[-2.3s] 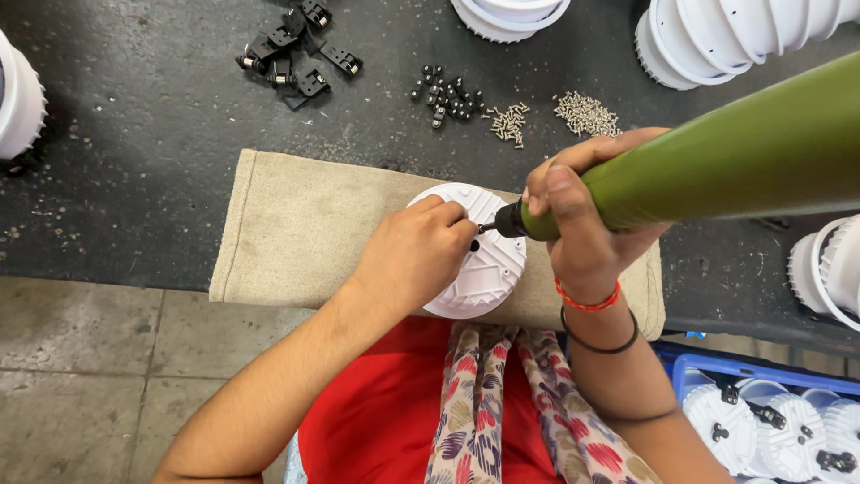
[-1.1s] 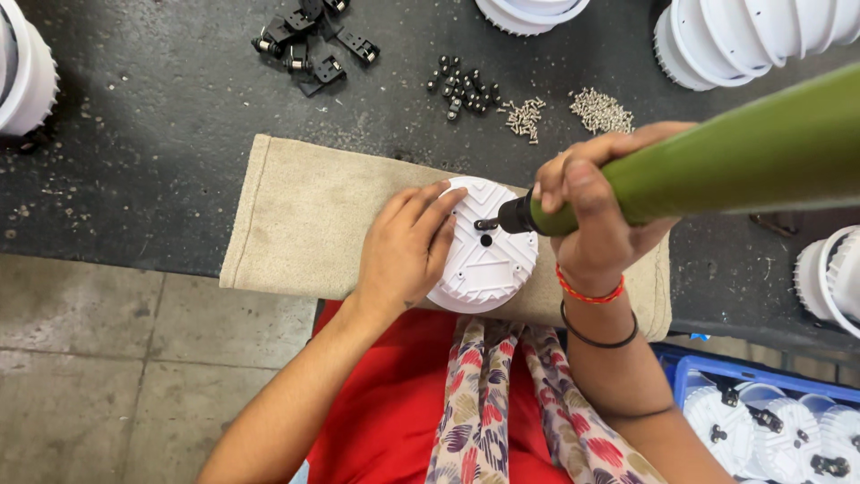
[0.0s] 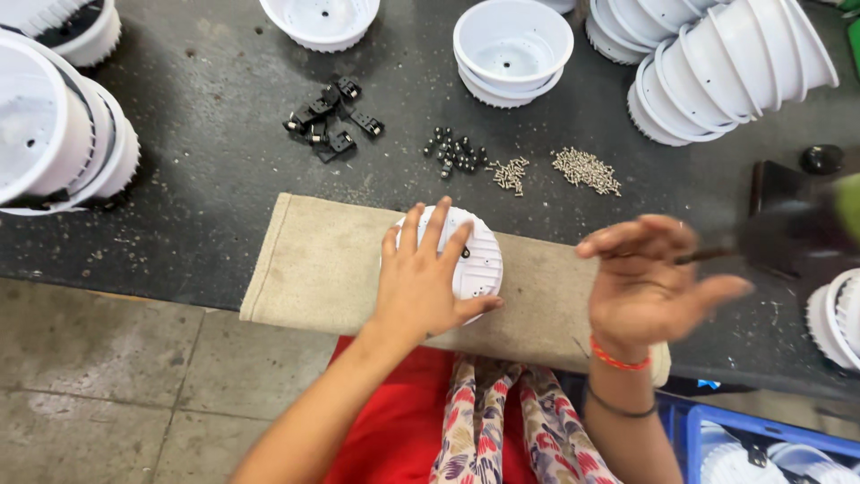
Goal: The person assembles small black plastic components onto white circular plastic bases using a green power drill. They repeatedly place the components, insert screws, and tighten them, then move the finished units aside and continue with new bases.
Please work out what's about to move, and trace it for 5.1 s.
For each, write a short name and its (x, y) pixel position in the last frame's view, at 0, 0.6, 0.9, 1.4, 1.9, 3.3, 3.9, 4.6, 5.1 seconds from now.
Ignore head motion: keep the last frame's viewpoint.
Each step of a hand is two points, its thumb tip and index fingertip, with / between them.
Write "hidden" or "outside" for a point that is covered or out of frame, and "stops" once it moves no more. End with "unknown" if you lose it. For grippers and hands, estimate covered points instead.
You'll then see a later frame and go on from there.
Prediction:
black plastic spring clip: hidden hidden (320, 119) (468, 300) (474, 366) (463, 316) (465, 324) (469, 305) (473, 305)
left hand: (492, 308)/(472, 227) (370, 150)/(353, 124) (347, 147)/(335, 129) (454, 312)/(462, 281) (459, 362)/(469, 347) (472, 328)/(454, 268) (472, 331)/(454, 258) (470, 318)/(464, 247) (475, 317)/(467, 248)
right hand: (738, 283)/(642, 226) (560, 247)/(534, 249) (553, 249)/(529, 250) (491, 301)/(483, 274) (465, 387)/(460, 347) (460, 344)/(465, 352) (453, 374)/(483, 372) (534, 202)/(536, 200) (532, 195)/(534, 190)

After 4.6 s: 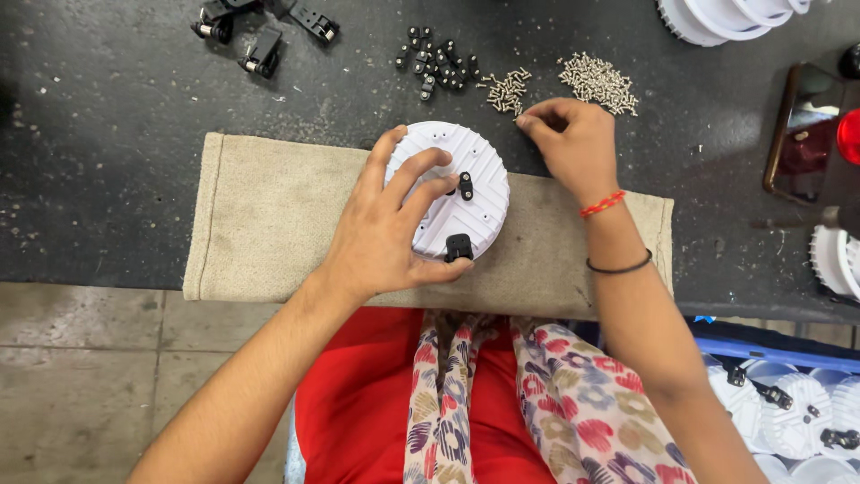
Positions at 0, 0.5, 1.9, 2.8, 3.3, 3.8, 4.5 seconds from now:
right hand: (527, 120)/(530, 117) (524, 111)/(527, 104) (577, 111)/(577, 104) (505, 217)/(502, 206) (598, 108)/(595, 101) (580, 114)/(583, 106) (584, 111)/(580, 101)

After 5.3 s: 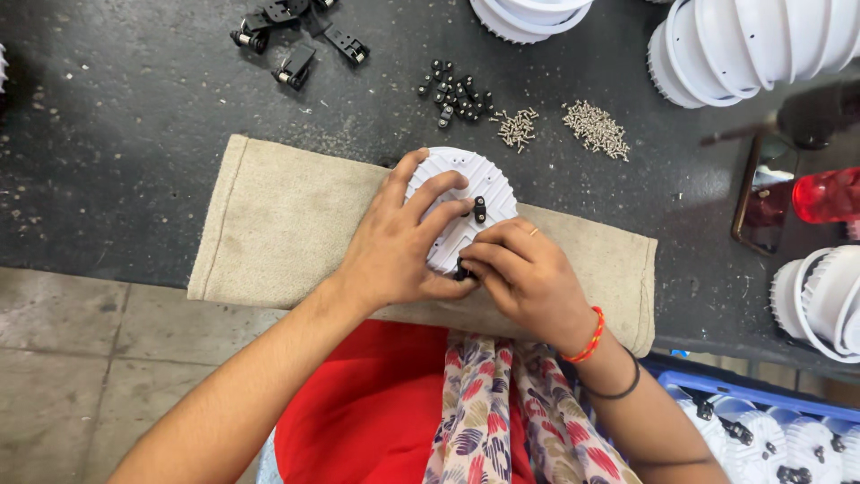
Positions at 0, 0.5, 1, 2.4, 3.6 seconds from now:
green power drill: (817, 114) (807, 174) (798, 230) (695, 271) (686, 270)
black plastic spring clip: (464, 272) (466, 268) (471, 265) (487, 271) (490, 266)
small silver screw: hidden hidden (476, 258) (495, 265) (497, 259)
small silver screw: (461, 261) (468, 257) (467, 258) (485, 264) (488, 259)
left hand: (467, 276)/(466, 203) (471, 277)/(470, 203) (470, 275)/(469, 202) (490, 282)/(482, 205) (491, 274)/(484, 198)
right hand: (471, 266)/(469, 250) (491, 280)/(470, 255) (850, 217)/outside (640, 237)/(712, 210) (622, 235)/(683, 222)

